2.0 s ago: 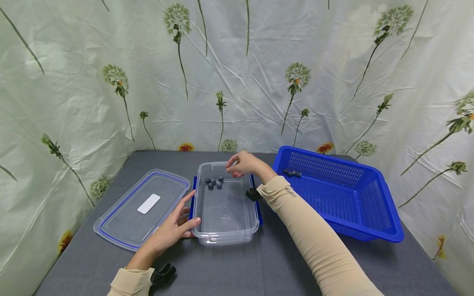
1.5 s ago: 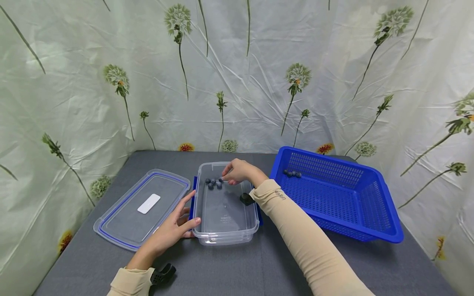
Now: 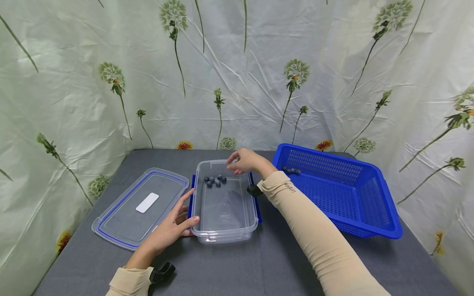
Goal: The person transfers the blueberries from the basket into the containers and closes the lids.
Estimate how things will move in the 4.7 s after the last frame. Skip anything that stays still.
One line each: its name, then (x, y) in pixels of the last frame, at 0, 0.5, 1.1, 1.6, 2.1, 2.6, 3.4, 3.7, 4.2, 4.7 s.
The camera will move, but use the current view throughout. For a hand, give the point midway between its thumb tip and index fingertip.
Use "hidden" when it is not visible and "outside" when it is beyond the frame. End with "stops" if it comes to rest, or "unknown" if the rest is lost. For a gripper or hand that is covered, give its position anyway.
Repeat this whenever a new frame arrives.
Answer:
right hand: (225, 166) (237, 158) (254, 153) (269, 151) (284, 152) (292, 159) (294, 169) (293, 171) stops

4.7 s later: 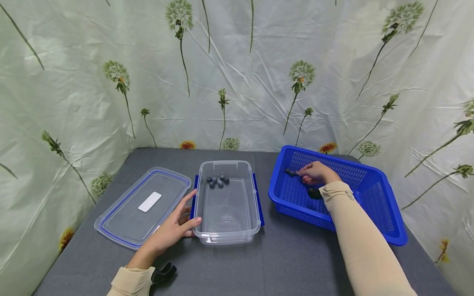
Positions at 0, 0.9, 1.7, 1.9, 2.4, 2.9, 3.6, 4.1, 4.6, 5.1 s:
blueberry: (300, 173) (302, 172) (298, 162) (295, 160) (286, 155) (273, 155) (252, 159) (241, 164) (234, 171) (226, 179)
right hand: (299, 175) (301, 173) (296, 161) (293, 159) (283, 155) (269, 155) (248, 158) (237, 163) (230, 168) (223, 174)

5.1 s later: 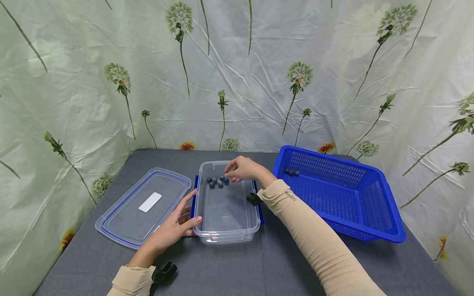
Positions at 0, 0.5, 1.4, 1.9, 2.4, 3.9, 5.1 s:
blueberry: (225, 174) (223, 181) (246, 202) stops
right hand: (222, 174) (218, 180) (218, 177) (222, 171) (236, 160) (283, 153) (295, 170)

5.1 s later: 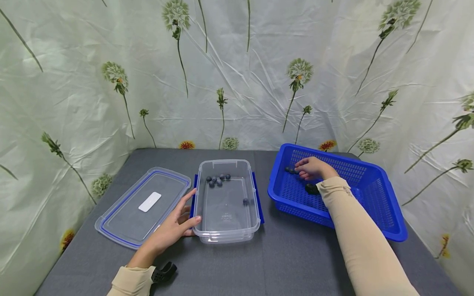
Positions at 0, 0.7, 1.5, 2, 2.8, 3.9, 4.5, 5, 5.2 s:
blueberry: (296, 171) (295, 170) (295, 170) (295, 166) (286, 154) (261, 151) (245, 156) (237, 163) (234, 165)
right hand: (295, 169) (293, 170) (293, 171) (293, 167) (284, 155) (259, 152) (243, 158) (234, 164) (232, 166)

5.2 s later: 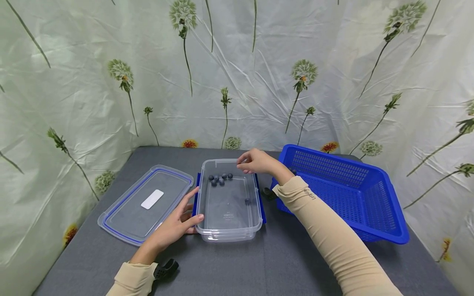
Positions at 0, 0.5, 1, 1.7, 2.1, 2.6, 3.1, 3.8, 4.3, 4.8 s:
blueberry: (238, 164) (232, 171) (229, 177) (238, 175) stops
right hand: (235, 166) (229, 172) (226, 176) (227, 169) (234, 164) (246, 158) (260, 154) (276, 152) (290, 156) (292, 163)

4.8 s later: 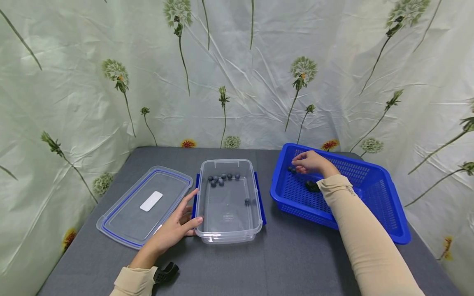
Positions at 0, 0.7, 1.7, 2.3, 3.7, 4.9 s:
blueberry: (293, 171) (293, 169) (293, 169) (291, 165) (287, 155) (258, 155)
right hand: (292, 163) (290, 170) (291, 169) (290, 166) (284, 157) (256, 157)

